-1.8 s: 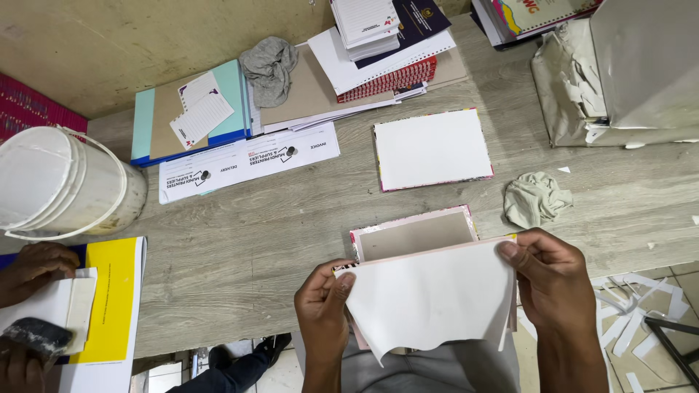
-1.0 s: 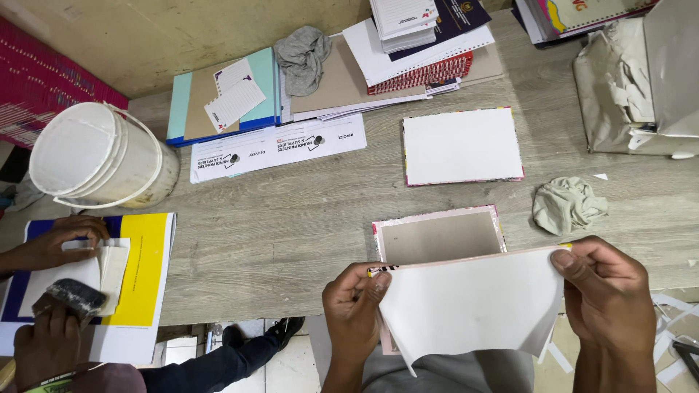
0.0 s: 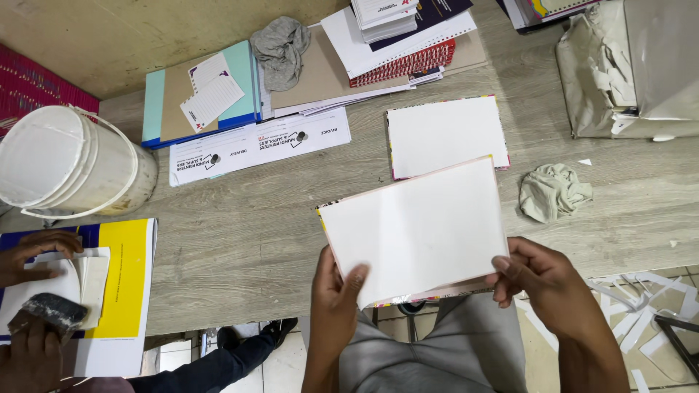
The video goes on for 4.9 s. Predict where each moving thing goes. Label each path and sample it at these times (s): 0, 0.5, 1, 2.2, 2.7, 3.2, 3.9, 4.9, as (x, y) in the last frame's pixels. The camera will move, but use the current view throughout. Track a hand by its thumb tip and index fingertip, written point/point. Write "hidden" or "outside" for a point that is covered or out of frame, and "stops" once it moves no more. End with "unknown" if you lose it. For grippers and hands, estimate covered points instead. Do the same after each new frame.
pink floral cover board with white lining: (415, 231) (428, 233) (434, 247) (430, 246) (428, 247) (432, 246) (429, 249) (449, 268)
crumpled pale cloth rag: (553, 192) (553, 192) (553, 192) (430, 211) (391, 216) (371, 246) (427, 273) (583, 269)
left hand: (364, 265)/(357, 241) (363, 275)/(373, 256) (366, 281)/(358, 264) (453, 302)/(409, 256) (445, 294)/(407, 254) (455, 286)/(452, 250) (369, 241)/(384, 215) (359, 239)/(382, 219)
right hand: (497, 259)/(490, 267) (509, 259)/(500, 277) (529, 236)/(540, 232) (435, 225)/(426, 211) (400, 222)/(389, 211) (387, 263)/(363, 251) (436, 287)/(429, 276) (603, 283)/(606, 266)

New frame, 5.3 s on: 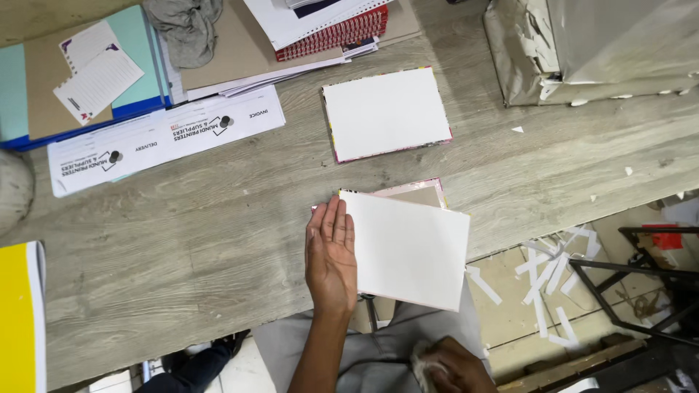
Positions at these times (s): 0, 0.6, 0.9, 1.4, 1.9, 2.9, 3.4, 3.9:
crumpled pale cloth rag: (428, 366) (410, 261) (428, 213) (425, 216) (419, 223) (365, 189) (361, 185) (355, 195)
left hand: (312, 232)/(323, 204) (400, 284)/(424, 300) (394, 268)/(425, 292) (396, 273)/(420, 290) (394, 266)/(426, 280) (403, 263)/(420, 267) (399, 261)/(418, 269) (396, 262)/(412, 275)
right hand: (431, 365)/(422, 368) (404, 274)/(397, 265) (418, 227)/(413, 224) (416, 238)/(402, 229) (410, 255)/(393, 254) (361, 211)/(344, 209) (336, 190)/(334, 196) (347, 191)/(349, 181)

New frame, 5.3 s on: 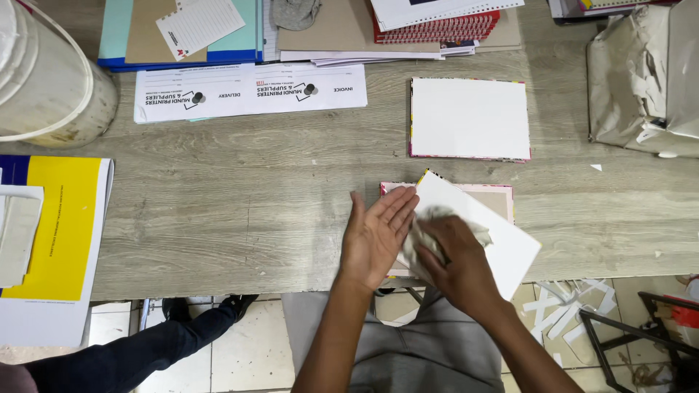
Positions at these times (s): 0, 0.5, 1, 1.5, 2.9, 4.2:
pink floral cover board with white lining: (463, 242) (460, 243) (463, 245) (472, 251) (471, 118) (421, 207)
stack of white-lined floral covers: (470, 119) (470, 119) (470, 119) (470, 119) (470, 124) (428, 227)
stack of floral-edged grey cover boards: (488, 203) (488, 203) (488, 203) (488, 203) (488, 203) (471, 258)
crumpled pale cloth rag: (437, 238) (435, 242) (438, 285) (603, 218) stops
floral-edged grey cover board: (488, 203) (488, 203) (488, 203) (488, 203) (488, 203) (471, 260)
left hand: (351, 194)/(404, 185) (349, 184)/(404, 187) (350, 192)/(397, 186) (395, 197)/(412, 184) (431, 103)/(427, 101) (367, 213)/(359, 193)
right hand: (418, 245)/(418, 224) (413, 252)/(401, 237) (395, 296)/(402, 289) (595, 212)/(617, 196) (516, 130)/(522, 117) (493, 244)/(507, 263)

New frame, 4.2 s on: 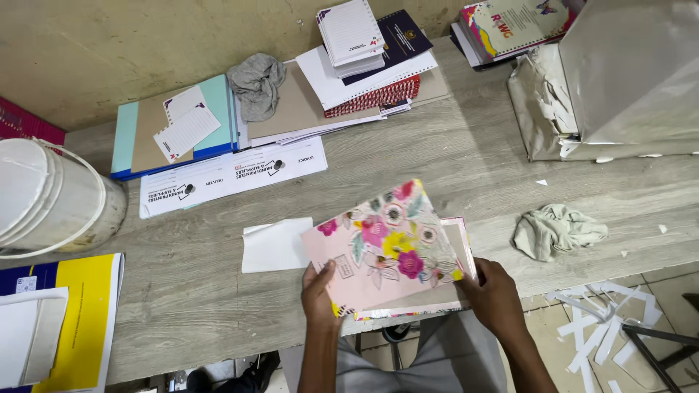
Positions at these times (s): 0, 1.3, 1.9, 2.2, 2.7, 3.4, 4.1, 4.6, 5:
stack of white-lined floral covers: (391, 265) (445, 303) (428, 261) (426, 243) (413, 237) hidden hidden hidden hidden
stack of floral-edged grey cover boards: (428, 288) (472, 343) (430, 288) (425, 275) (416, 284) (408, 268) stops
white lining paper sheet: (276, 245) (276, 245) (276, 245) (276, 245) (276, 245) (274, 245) (339, 314) (365, 372) (406, 369)
floral-edged grey cover board: (428, 290) (477, 344) (432, 304) (427, 298) (419, 288) (410, 267) stops
left hand: (332, 262)/(327, 245) (377, 308)/(383, 292) (394, 308)/(354, 241) (391, 313)/(341, 223) (378, 261)/(347, 244) (298, 222)/(301, 208) (333, 282)/(338, 280) (388, 323)/(386, 321) (334, 331)/(331, 332)
right hand: (457, 271)/(474, 287) (524, 345)/(533, 332) (472, 300)/(481, 242) (479, 310)/(497, 219) (455, 252)/(464, 240) (483, 244)/(490, 232) (422, 297)/(423, 286) (396, 329)/(403, 322) (442, 353)/(441, 342)

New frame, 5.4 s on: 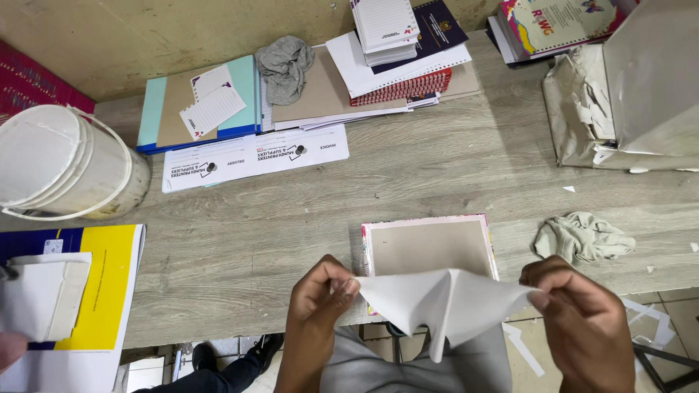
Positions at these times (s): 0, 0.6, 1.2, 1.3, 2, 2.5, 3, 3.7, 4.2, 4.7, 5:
stack of floral-edged grey cover boards: (428, 257) (428, 257) (429, 272) (430, 273) (427, 260) stops
white lining paper sheet: (442, 306) (433, 264) (431, 265) (433, 267) (445, 302) (460, 317) (452, 330) (461, 325) (413, 270) (426, 257) (431, 259)
floral-edged grey cover board: (428, 257) (428, 257) (430, 267) (431, 268) (444, 297) (459, 312) (452, 323) (460, 320) (413, 269) (426, 257) (431, 259)
left hand: (355, 284)/(352, 293) (374, 240)/(363, 226) (388, 248)/(353, 221) (386, 248)/(359, 227) (372, 273)/(377, 257) (375, 282)/(384, 267) (359, 288)/(371, 277) (360, 288)/(378, 280) (346, 280)/(351, 263) (372, 294)/(348, 268) (369, 291)/(352, 260)
right hand: (535, 296)/(538, 298) (483, 234)/(488, 231) (482, 242)/(498, 219) (488, 240)/(500, 220) (528, 256)/(531, 252) (552, 265)/(551, 261) (554, 280)/(550, 280) (554, 266)/(549, 267) (481, 287)/(474, 270) (497, 278)/(485, 265) (503, 288)/(486, 268)

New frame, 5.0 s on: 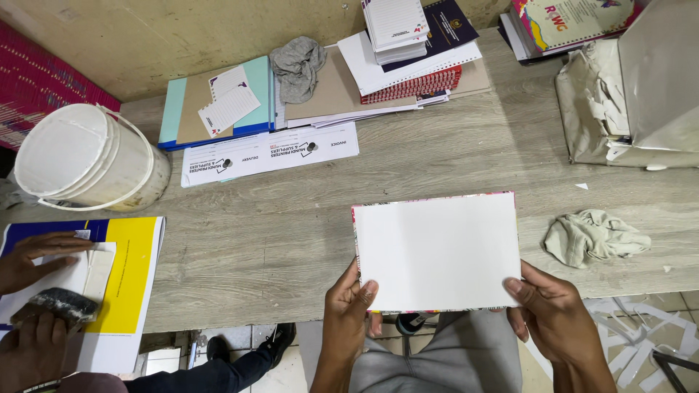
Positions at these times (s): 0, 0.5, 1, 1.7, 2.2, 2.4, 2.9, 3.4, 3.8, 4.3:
crumpled pale cloth rag: (593, 238) (583, 225) (505, 295) (494, 233) (441, 224) (426, 245) (386, 281) (384, 283) (482, 254) (430, 262)
left hand: (374, 282)/(359, 253) (502, 321)/(476, 258) (487, 310)/(473, 257) (482, 297)/(477, 257) (475, 303)/(491, 300) (486, 307)/(488, 297) (494, 330)/(505, 300) (491, 331)/(504, 296) (360, 242)/(387, 219) (351, 236)/(392, 222)
right hand: (509, 282)/(492, 263) (555, 223)/(571, 211) (499, 309)/(497, 298) (487, 239)/(490, 230) (441, 238)/(429, 224) (437, 254)/(424, 238) (387, 289)/(371, 286) (366, 320)/(369, 324) (481, 262)/(492, 241) (435, 253)/(435, 249)

